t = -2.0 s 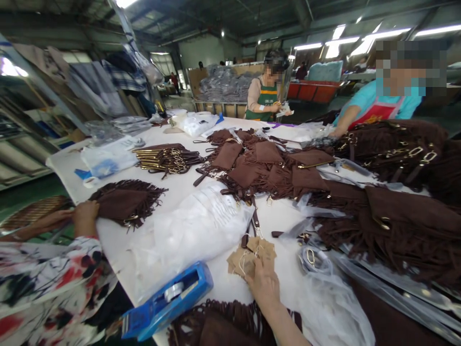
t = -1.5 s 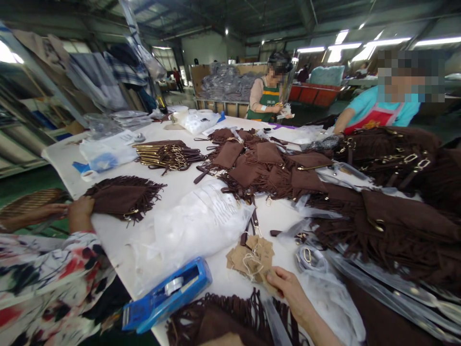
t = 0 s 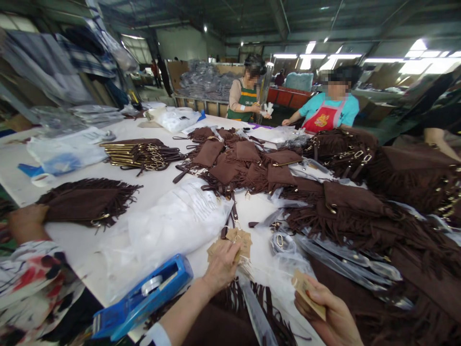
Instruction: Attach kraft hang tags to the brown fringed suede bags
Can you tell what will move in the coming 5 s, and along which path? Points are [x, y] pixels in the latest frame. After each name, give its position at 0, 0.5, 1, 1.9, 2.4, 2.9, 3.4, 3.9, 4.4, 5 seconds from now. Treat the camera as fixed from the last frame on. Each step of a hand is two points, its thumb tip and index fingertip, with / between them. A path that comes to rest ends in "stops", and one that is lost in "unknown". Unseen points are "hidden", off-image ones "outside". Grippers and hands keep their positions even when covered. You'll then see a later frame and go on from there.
brown fringed suede bag: [220, 322] [220, 322] [220, 322] [220, 322] [220, 322] [220, 322] [220, 322] [226, 340] [223, 330] [219, 322]
kraft hang tag with string: [309, 295] [285, 295] [281, 297] [300, 306] [302, 309] [312, 320] [304, 321] [296, 322] [295, 321] [288, 316]
left hand: [236, 257]/[243, 242] [239, 252]/[253, 237] [240, 233]/[240, 232] [255, 279]/[256, 277] [278, 308]/[274, 309] [268, 304]/[264, 304] [293, 343]/outside outside outside [270, 345]/[271, 334]
right hand: [310, 291]/[298, 284] [282, 292]/[273, 289] [279, 296]/[272, 294] [299, 302]/[289, 299] [302, 308]/[291, 299] [312, 318]/[300, 306] outside/[290, 315] [328, 343]/outside outside [284, 340]/outside

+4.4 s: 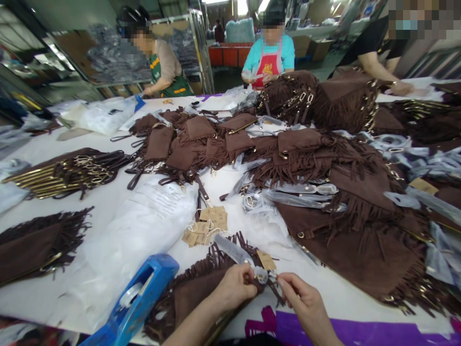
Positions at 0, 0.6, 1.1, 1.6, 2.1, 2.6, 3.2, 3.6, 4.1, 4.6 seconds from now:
kraft hang tag with string: [267, 260] [264, 259] [263, 259] [264, 260] [264, 259] [263, 258] [263, 258] [262, 257] [266, 268] [284, 320]
left hand: [257, 295]/[256, 288] [252, 288]/[252, 279] [255, 291]/[255, 284] [256, 287]/[254, 293] [247, 276]/[248, 283] [245, 268]/[244, 275] [256, 279]/[254, 280] [252, 282]/[252, 281] [248, 277]/[246, 274] [256, 281]/[256, 289]
right hand: [278, 281]/[275, 287] [263, 277]/[259, 286] [260, 280]/[260, 294] [263, 286]/[265, 304] [268, 284]/[263, 287] [256, 278]/[254, 287] [260, 277]/[259, 287] [262, 276]/[259, 283] [279, 280]/[261, 275] [277, 305]/[283, 318]

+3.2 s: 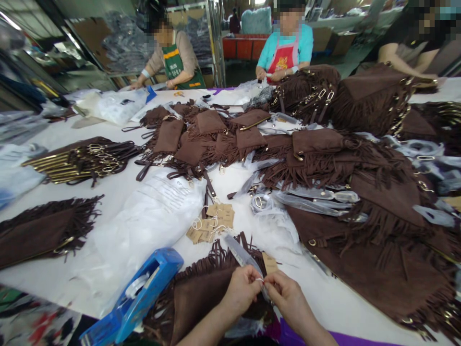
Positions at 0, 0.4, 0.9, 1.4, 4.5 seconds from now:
kraft hang tag with string: [270, 262] [270, 262] [273, 273] [292, 332] hidden
left hand: [263, 284]/[260, 284] [259, 287]/[258, 286] [255, 282]/[252, 278] [264, 288]/[262, 295] [229, 216]/[235, 216]
right hand: [267, 282]/[265, 292] [269, 282]/[265, 288] [286, 287]/[266, 279] [285, 315]/[290, 329] [280, 233]/[279, 224]

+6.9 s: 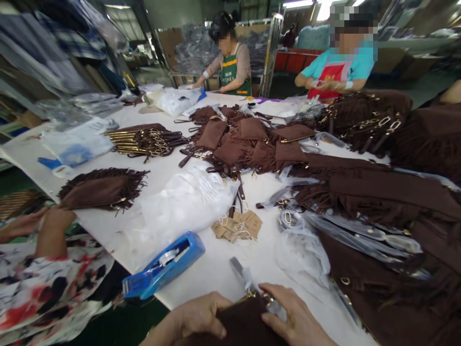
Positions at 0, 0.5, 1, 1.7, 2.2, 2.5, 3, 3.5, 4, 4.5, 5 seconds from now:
brown fringed suede bag: [234, 327] [228, 306] [223, 299] [225, 299] [239, 309] [247, 312] [245, 315] [243, 315] [239, 315] stops
kraft hang tag with string: hidden hidden [244, 230] [282, 254] [289, 281] [289, 280] [290, 283] stops
left hand: [230, 345]/[243, 335] [251, 302]/[253, 305] [254, 300]/[255, 298] [270, 293]/[269, 261] [275, 285]/[267, 269] [271, 292]/[269, 283] [271, 300]/[276, 292] [271, 304]/[281, 295] [271, 303]/[282, 289] [273, 304]/[282, 292] [273, 305]/[278, 288]
right hand: [266, 318]/[257, 290] [258, 243]/[254, 241] [245, 226]/[250, 233] [309, 237]/[305, 233] [302, 282]/[295, 280] [294, 294]/[288, 299] [291, 303]/[286, 307] [293, 308]/[285, 303] [291, 309]/[283, 301] [291, 302]/[284, 295] [289, 303]/[283, 299]

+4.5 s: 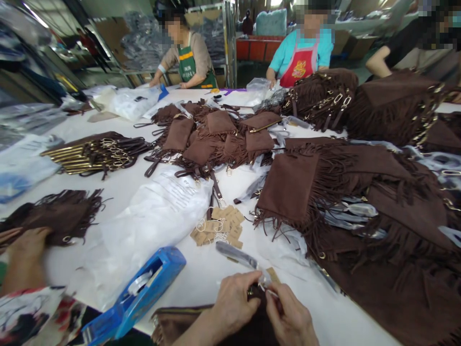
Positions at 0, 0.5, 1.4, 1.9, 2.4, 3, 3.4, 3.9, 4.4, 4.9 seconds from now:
left hand: [257, 302]/[265, 286] [257, 303]/[261, 283] [257, 303]/[262, 278] [254, 288]/[262, 285] [257, 290]/[268, 290] [253, 298]/[261, 285] [254, 298]/[262, 306] [262, 304]/[268, 305] [260, 303]/[268, 296] [260, 299]/[265, 302]
right hand: [272, 295]/[265, 290] [271, 297]/[264, 295] [267, 298]/[263, 295] [264, 292]/[262, 293] [265, 292]/[263, 295] [268, 290]/[267, 298] [268, 292]/[265, 299] [271, 292]/[269, 303] [270, 302]/[267, 304] [267, 303]/[265, 309]

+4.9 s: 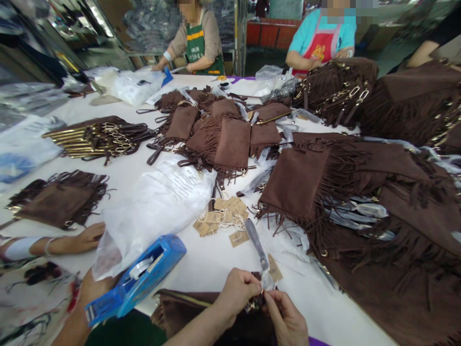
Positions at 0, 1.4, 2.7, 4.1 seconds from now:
kraft hang tag with string: [274, 268] [268, 263] [263, 264] [251, 281]
left hand: [259, 291]/[264, 294] [241, 266]/[243, 271] [245, 273]/[246, 269] [254, 317]/[260, 314]
right hand: [266, 295]/[263, 300] [256, 274]/[254, 285] [282, 283]/[271, 265] [256, 286]/[254, 292]

